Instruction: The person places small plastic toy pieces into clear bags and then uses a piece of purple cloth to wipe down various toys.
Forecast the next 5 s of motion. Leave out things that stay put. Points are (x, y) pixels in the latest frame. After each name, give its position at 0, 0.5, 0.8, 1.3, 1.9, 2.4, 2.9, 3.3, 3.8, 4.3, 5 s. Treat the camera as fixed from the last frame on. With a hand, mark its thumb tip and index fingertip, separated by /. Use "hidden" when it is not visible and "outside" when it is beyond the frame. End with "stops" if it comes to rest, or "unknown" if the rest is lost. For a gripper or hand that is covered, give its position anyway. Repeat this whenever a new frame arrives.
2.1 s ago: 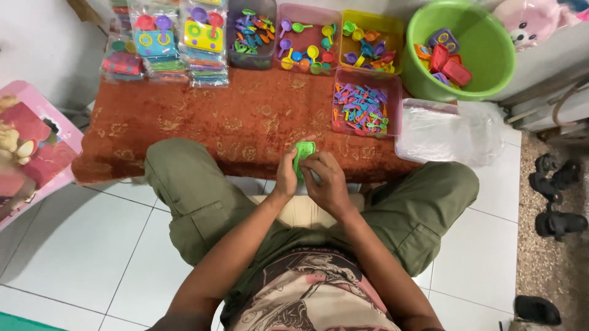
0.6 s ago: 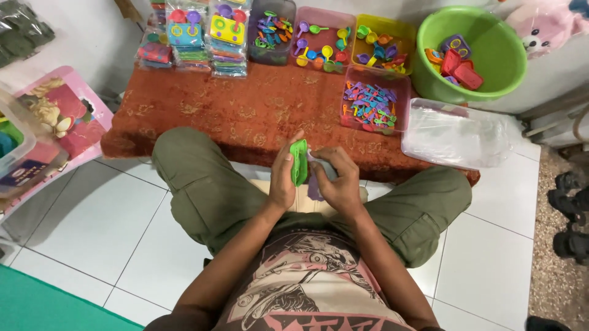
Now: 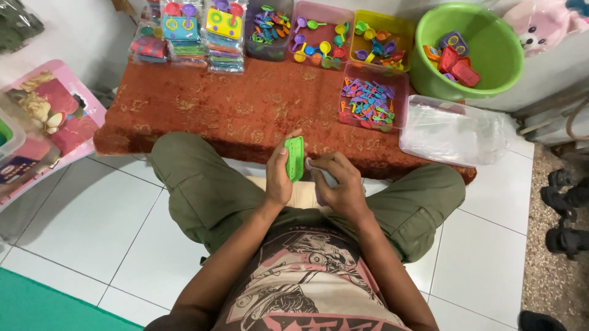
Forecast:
green toy stove: (294, 158) (298, 162) (299, 165) (293, 159) (299, 165) (303, 160) (310, 156) (307, 148) (306, 148) (303, 153) (312, 151)
purple cloth with white backing: (318, 191) (311, 192) (307, 192) (301, 192) (301, 193) (301, 194) (323, 172) (309, 182) (307, 184) (310, 187) (307, 178)
left hand: (284, 150)/(299, 131) (288, 158)/(307, 138) (290, 161)/(310, 142) (282, 156)/(296, 134) (290, 146)/(300, 149) (292, 155)/(307, 141) (302, 154)/(316, 131) (298, 149)/(306, 123) (295, 153)/(300, 122) (292, 156)/(300, 126) (301, 154)/(315, 132)
right hand: (313, 170)/(306, 166) (304, 180)/(297, 177) (302, 187)/(297, 185) (296, 187)/(292, 180) (324, 170)/(315, 173) (302, 181)/(295, 174) (324, 162)/(318, 155) (307, 174)/(302, 166) (303, 172)/(298, 168) (307, 169)/(302, 162) (307, 165)/(298, 161)

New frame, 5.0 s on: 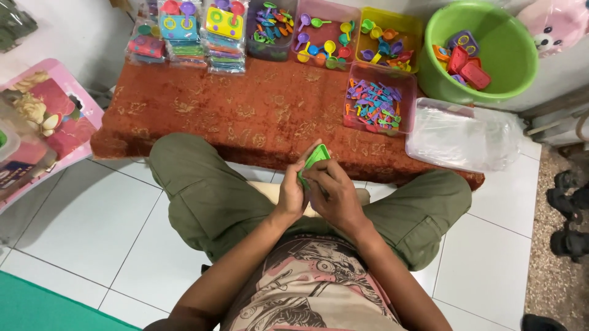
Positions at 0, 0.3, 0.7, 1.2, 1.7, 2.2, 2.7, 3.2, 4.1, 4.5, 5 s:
green toy stove: (315, 161) (313, 162) (311, 169) (312, 176) (314, 178) (310, 177) (311, 171) (315, 171) (315, 175) stops
purple cloth with white backing: (309, 191) (313, 200) (316, 198) (322, 195) (329, 188) (324, 194) (324, 183) (324, 188) (334, 185) (343, 176) (354, 165)
left hand: (303, 164)/(317, 140) (301, 162)/(313, 140) (299, 166)/(315, 146) (304, 169)/(317, 149) (306, 171)/(321, 150) (303, 172)/(318, 152) (306, 164)/(309, 144) (326, 174)/(307, 145) (325, 185)/(323, 155) (325, 187)/(326, 159) (311, 167)/(320, 151)
right hand: (310, 177)/(300, 173) (311, 174)/(302, 171) (314, 175)/(306, 170) (324, 170)/(317, 164) (331, 165)/(325, 160) (323, 169)/(318, 163) (328, 166)/(329, 158) (327, 169)/(326, 163) (335, 167)/(331, 163) (333, 168)/(325, 167) (326, 176)/(317, 175)

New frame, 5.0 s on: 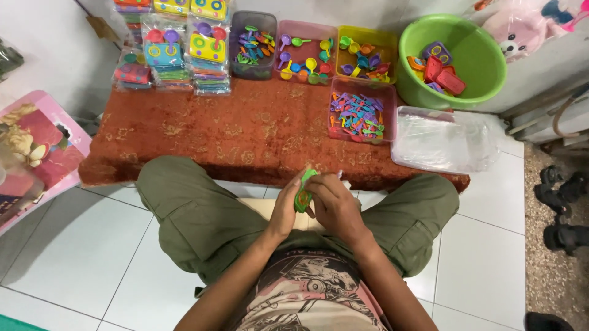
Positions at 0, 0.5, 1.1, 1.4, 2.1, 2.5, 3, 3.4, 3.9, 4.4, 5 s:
green toy stove: (305, 190) (300, 190) (298, 187) (299, 186) (299, 193) (298, 187) (292, 187) (290, 183) (290, 186) (284, 190) (280, 189)
purple cloth with white backing: (340, 176) (327, 185) (320, 183) (318, 188) (311, 201) (312, 191) (306, 184) (312, 211) (301, 180) (296, 175) (286, 172)
left hand: (298, 181)/(307, 164) (278, 172)/(303, 164) (274, 171)/(300, 163) (275, 173)/(301, 164) (284, 176)/(308, 168) (286, 175)/(296, 161) (297, 181)/(293, 163) (292, 178)/(287, 158) (282, 173)/(292, 159) (276, 172)/(293, 163) (274, 168)/(291, 162)
right hand: (313, 189)/(304, 188) (298, 198)/(291, 202) (297, 201)/(290, 205) (297, 202)/(292, 206) (302, 190)/(301, 188) (300, 195)/(313, 180) (303, 195)/(313, 193) (302, 205)/(315, 206) (307, 193)/(305, 171) (298, 198)/(288, 180) (295, 190)/(285, 173)

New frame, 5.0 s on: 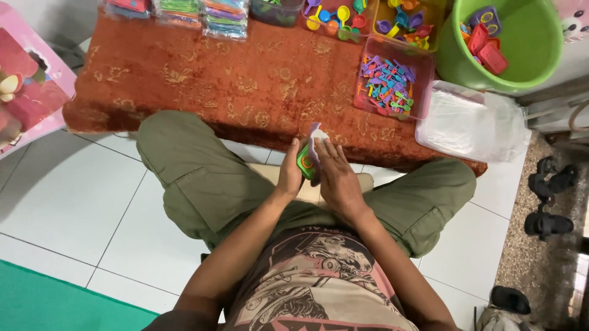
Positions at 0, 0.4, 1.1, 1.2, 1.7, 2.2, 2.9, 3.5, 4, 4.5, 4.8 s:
green toy stove: (306, 162) (302, 155) (310, 154) (314, 154) (329, 149) (307, 163) (303, 175) (305, 169) (307, 165) stops
purple cloth with white backing: (317, 143) (315, 144) (325, 149) (325, 140) (333, 153) (320, 141) (314, 150) (323, 149) (321, 148) (319, 146) (317, 144)
left hand: (303, 137)/(321, 132) (280, 132)/(308, 130) (305, 135)/(317, 139) (316, 136)/(327, 134) (332, 157)/(330, 136) (308, 137)/(320, 148) (289, 133)/(309, 133) (308, 135)/(317, 135) (299, 134)/(333, 144) (296, 131)/(328, 137) (300, 133)/(331, 139)
right hand: (323, 165)/(315, 145) (317, 172)/(312, 155) (335, 161)/(328, 138) (335, 160)/(326, 135) (344, 160)/(342, 143) (323, 170)/(314, 152) (303, 184)/(301, 158) (315, 172)/(311, 163) (317, 170)/(310, 154) (318, 173)/(311, 155) (318, 169)/(310, 151)

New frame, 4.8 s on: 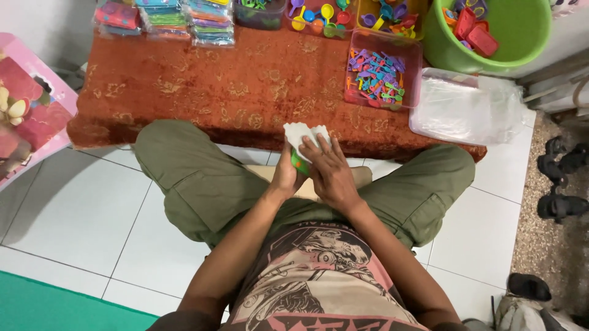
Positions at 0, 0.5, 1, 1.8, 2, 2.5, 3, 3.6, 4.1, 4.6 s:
green toy stove: (299, 162) hidden hidden (295, 160) (297, 157) hidden hidden (288, 149) (301, 154) (294, 160)
purple cloth with white backing: (305, 139) (305, 146) (307, 144) (300, 136) (312, 135) (292, 140) (289, 141) (307, 136) (312, 136) (306, 139)
left hand: (286, 130)/(317, 133) (281, 133)/(309, 132) (283, 130)/(305, 127) (300, 137)/(313, 135) (292, 141)/(303, 125) (282, 135)/(296, 128) (270, 135)/(283, 130) (271, 132)/(289, 133) (293, 124)/(314, 131) (279, 137)/(297, 140)
right hand: (308, 163)/(298, 146) (305, 172)/(294, 161) (303, 166)/(294, 155) (298, 166)/(292, 145) (305, 160)/(301, 140) (291, 171)/(282, 151) (292, 173)/(282, 154) (304, 162)/(299, 141) (311, 152)/(306, 131) (303, 165)/(295, 144)

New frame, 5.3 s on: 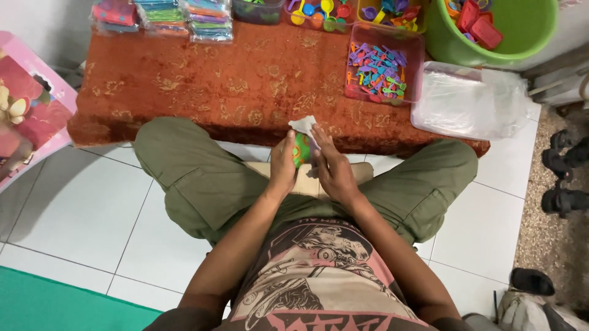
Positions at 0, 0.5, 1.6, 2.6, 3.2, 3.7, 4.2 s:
green toy stove: (301, 149) (294, 148) (298, 153) (298, 117) (305, 75) (293, 80) (293, 80)
purple cloth with white backing: (307, 133) (310, 139) (303, 133) (303, 129) (352, 142) (328, 113) (318, 84)
left hand: (295, 130)/(307, 137) (286, 128)/(296, 131) (289, 124)/(307, 136) (279, 102)/(301, 107) (300, 58)/(300, 52) (307, 82)/(302, 66) (316, 73)/(316, 74)
right hand: (317, 151)/(309, 128) (315, 156)/(305, 136) (309, 155)/(304, 137) (310, 155)/(296, 141) (378, 134)/(369, 129) (352, 97)/(345, 95) (337, 43)/(331, 41)

